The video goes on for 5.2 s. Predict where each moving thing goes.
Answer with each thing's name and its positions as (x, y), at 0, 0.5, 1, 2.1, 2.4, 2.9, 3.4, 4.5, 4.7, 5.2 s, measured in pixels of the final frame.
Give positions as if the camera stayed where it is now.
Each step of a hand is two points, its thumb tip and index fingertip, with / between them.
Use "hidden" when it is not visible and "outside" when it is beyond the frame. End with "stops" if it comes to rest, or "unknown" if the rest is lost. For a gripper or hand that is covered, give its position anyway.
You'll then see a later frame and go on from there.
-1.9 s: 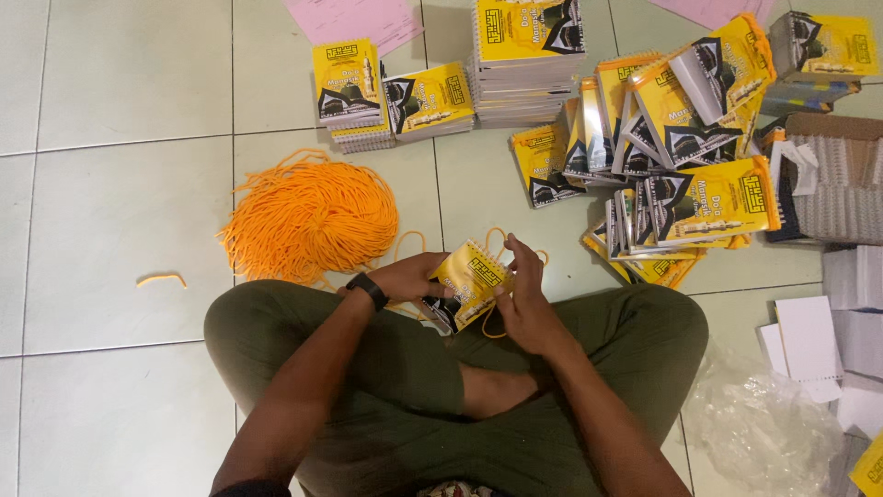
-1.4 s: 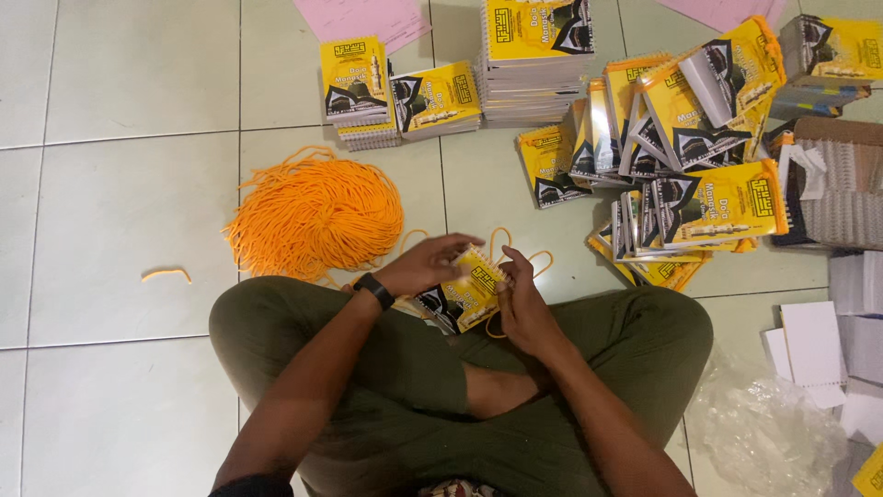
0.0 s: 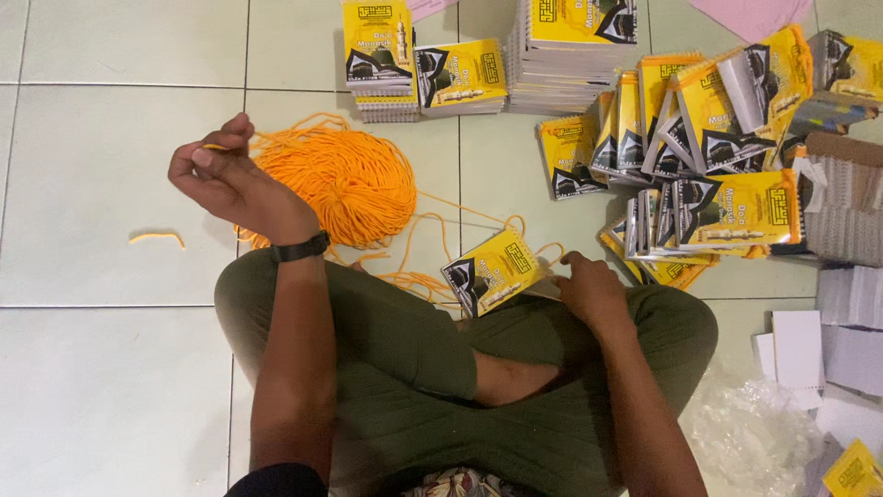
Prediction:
yellow spiral-bound booklet: (491, 272) (463, 261) (480, 260) stops
orange cord: (448, 204) (448, 216) (514, 233) (484, 240) (490, 246) (501, 250) (508, 255) (505, 257) (507, 250) (511, 250)
left hand: (190, 157)/(193, 146) (118, 182)/(139, 173) (496, 231)/(495, 223) (484, 227)/(482, 215) (492, 234)/(492, 224) (502, 234)/(488, 206) (515, 249)/(506, 216) (506, 257)/(505, 252) (505, 245)/(504, 236) (507, 250)/(508, 238)
right hand: (557, 278)/(561, 266) (624, 225)/(627, 219) (554, 241)/(542, 213) (497, 261)/(502, 236) (494, 254)/(497, 252) (507, 245)/(514, 239) (520, 243)/(518, 243) (506, 251)/(505, 252) (515, 238)/(513, 245) (515, 244)/(512, 245)

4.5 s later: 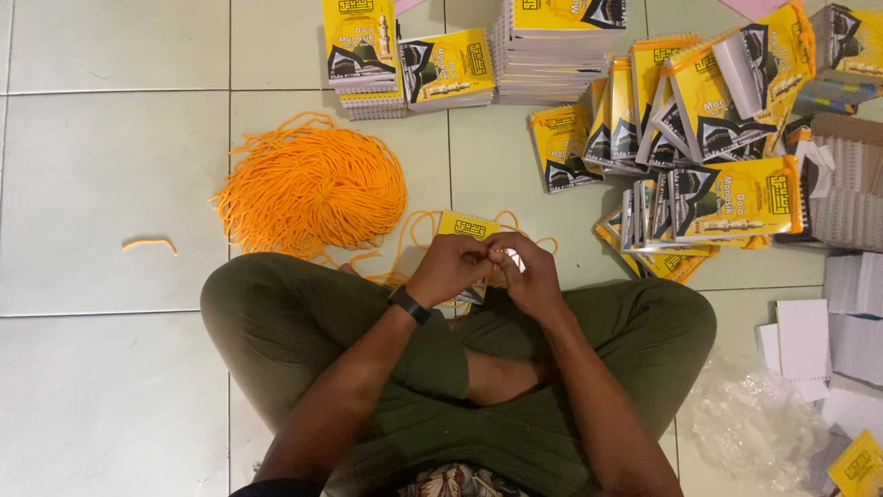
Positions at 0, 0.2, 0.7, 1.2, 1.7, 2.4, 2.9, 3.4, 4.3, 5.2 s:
yellow spiral-bound booklet: (465, 255) (465, 255) (465, 255) (465, 255) (465, 255) (465, 255) (467, 260) (435, 228) (432, 326) (486, 366)
orange cord: (493, 255) (494, 248) (498, 248) (505, 247) (498, 246) (503, 256) (541, 266) (581, 223) (491, 290) (487, 302)
left hand: (494, 255)/(493, 250) (492, 244)/(490, 235) (494, 249)/(494, 236) (497, 252)/(500, 240) (495, 253)/(487, 240) (494, 268)/(493, 255) (484, 271)/(470, 204) (436, 215)/(431, 196) (445, 301)/(447, 281) (491, 306)/(486, 290)
right hand: (492, 250)/(492, 250) (502, 236)/(501, 243) (502, 242)/(500, 243) (508, 242)/(503, 245) (502, 248)/(500, 246) (511, 248)/(504, 255) (613, 280)/(598, 291) (759, 259)/(757, 261) (513, 285)/(505, 282) (501, 315)/(503, 301)

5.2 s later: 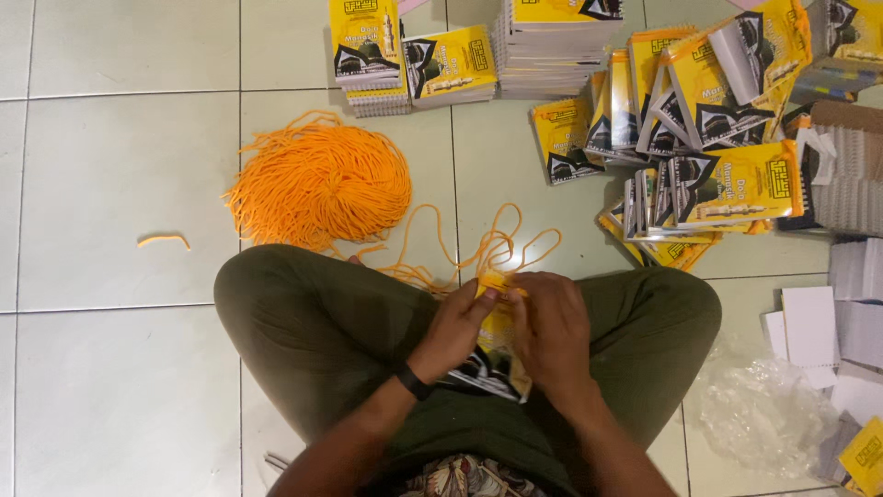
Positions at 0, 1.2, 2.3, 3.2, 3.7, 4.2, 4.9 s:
yellow spiral-bound booklet: (494, 342) (509, 341) (504, 339) (504, 340) (507, 340) (613, 254) (773, 163)
orange cord: (494, 283) (511, 294) (505, 293) (506, 294) (502, 290) (635, 204) (826, 133)
left hand: (498, 288)/(493, 275) (499, 301)/(510, 291) (497, 291)/(503, 296) (498, 296)/(506, 296) (500, 294)/(502, 280) (507, 261)/(503, 221) (446, 279)/(440, 280)
right hand: (508, 293)/(509, 279) (521, 296)/(518, 291) (500, 308)/(506, 306) (510, 303)/(507, 292) (519, 304)/(520, 301) (626, 270)/(624, 254) (531, 266)/(527, 252)

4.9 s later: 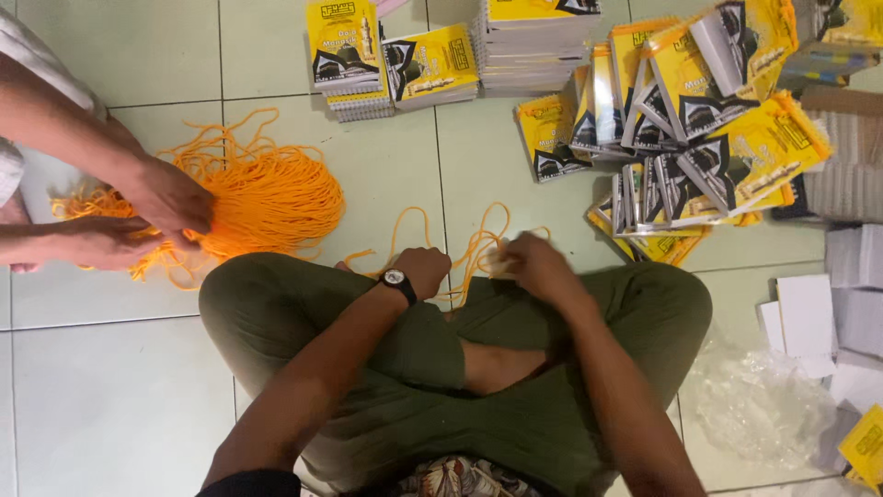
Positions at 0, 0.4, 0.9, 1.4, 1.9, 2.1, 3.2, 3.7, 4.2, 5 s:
yellow spiral-bound booklet: (344, 43) (344, 43) (343, 37) (323, 65) (475, 174) (502, 217) (506, 226) (505, 230) (508, 231) (501, 230)
orange cord: (483, 246) (478, 247) (485, 237) (489, 237) (490, 245) (553, 199) (550, 215) (532, 213) (549, 214) (528, 210)
left hand: (433, 280)/(427, 281) (441, 259)/(431, 259) (346, 54)/(299, 68) (329, 80)/(313, 89) (460, 181)/(459, 157) (492, 220)/(496, 200) (493, 226)/(501, 208) stops
right hand: (517, 264)/(512, 250) (510, 262)/(499, 258) (556, 205)/(555, 201) (549, 205)/(548, 203) (575, 193)/(574, 190) (577, 194)/(577, 192) (555, 201)/(551, 199) (531, 211)/(538, 170) (564, 220)/(556, 198) (526, 225)/(537, 185)

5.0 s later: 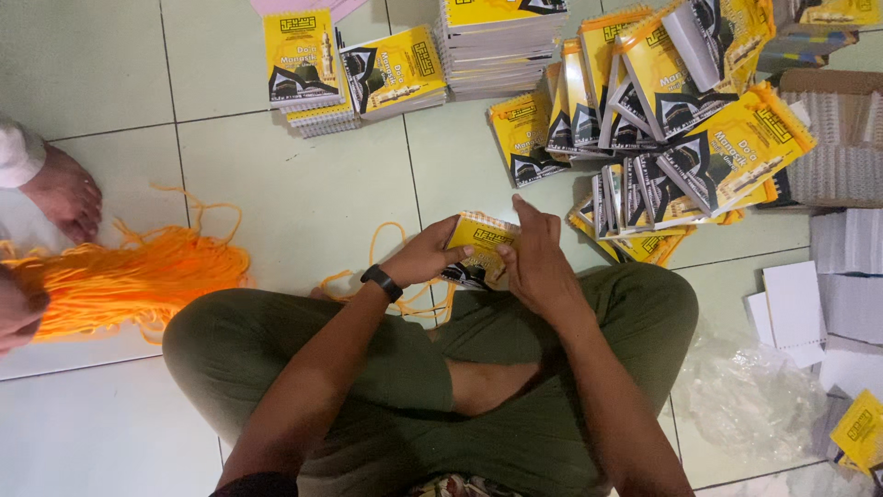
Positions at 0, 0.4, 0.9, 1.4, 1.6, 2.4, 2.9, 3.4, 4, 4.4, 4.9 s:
yellow spiral-bound booklet: (481, 251) (475, 255) (483, 239) (438, 248) (419, 251) (426, 249) stops
orange cord: (508, 232) (490, 227) (433, 179) (352, 169) (354, 187) (474, 219) (520, 207) (462, 197) stops
left hand: (475, 247)/(485, 223) (469, 221)/(479, 202) (335, 150)/(352, 159) (201, 148)/(228, 149) (205, 146)/(230, 150) (446, 207)/(453, 215) (408, 184)/(406, 203) (472, 245)/(473, 240) (481, 240)/(482, 232) (481, 248)/(482, 239) (478, 269)/(476, 270)
right hand: (507, 244)/(516, 201) (513, 236)/(511, 207) (522, 215)/(529, 205) (511, 246)/(516, 234) (498, 242)/(499, 237) (497, 237)/(499, 213) (661, 237)/(673, 228) (494, 223)/(486, 229) (486, 250)/(489, 267) (489, 258)/(498, 271) (479, 270)/(472, 251)

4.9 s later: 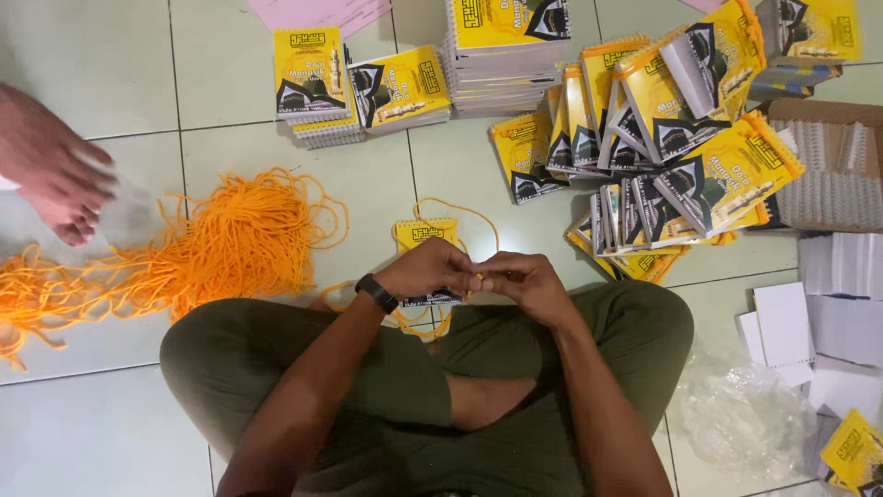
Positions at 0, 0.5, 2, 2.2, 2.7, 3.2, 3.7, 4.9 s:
left hand: (480, 285)/(478, 285) (477, 288)/(475, 285) (475, 263)/(476, 271) (478, 277)/(477, 284) (467, 267)/(471, 266) (484, 257)/(485, 240) (481, 261)/(489, 245) (482, 253)/(470, 250)
right hand: (480, 285)/(474, 266) (480, 285)/(479, 279) (483, 268)/(480, 272) (479, 266)/(475, 270) (475, 262)/(471, 269) (498, 246)/(498, 247) (493, 253)/(492, 254) (485, 260)/(482, 258)

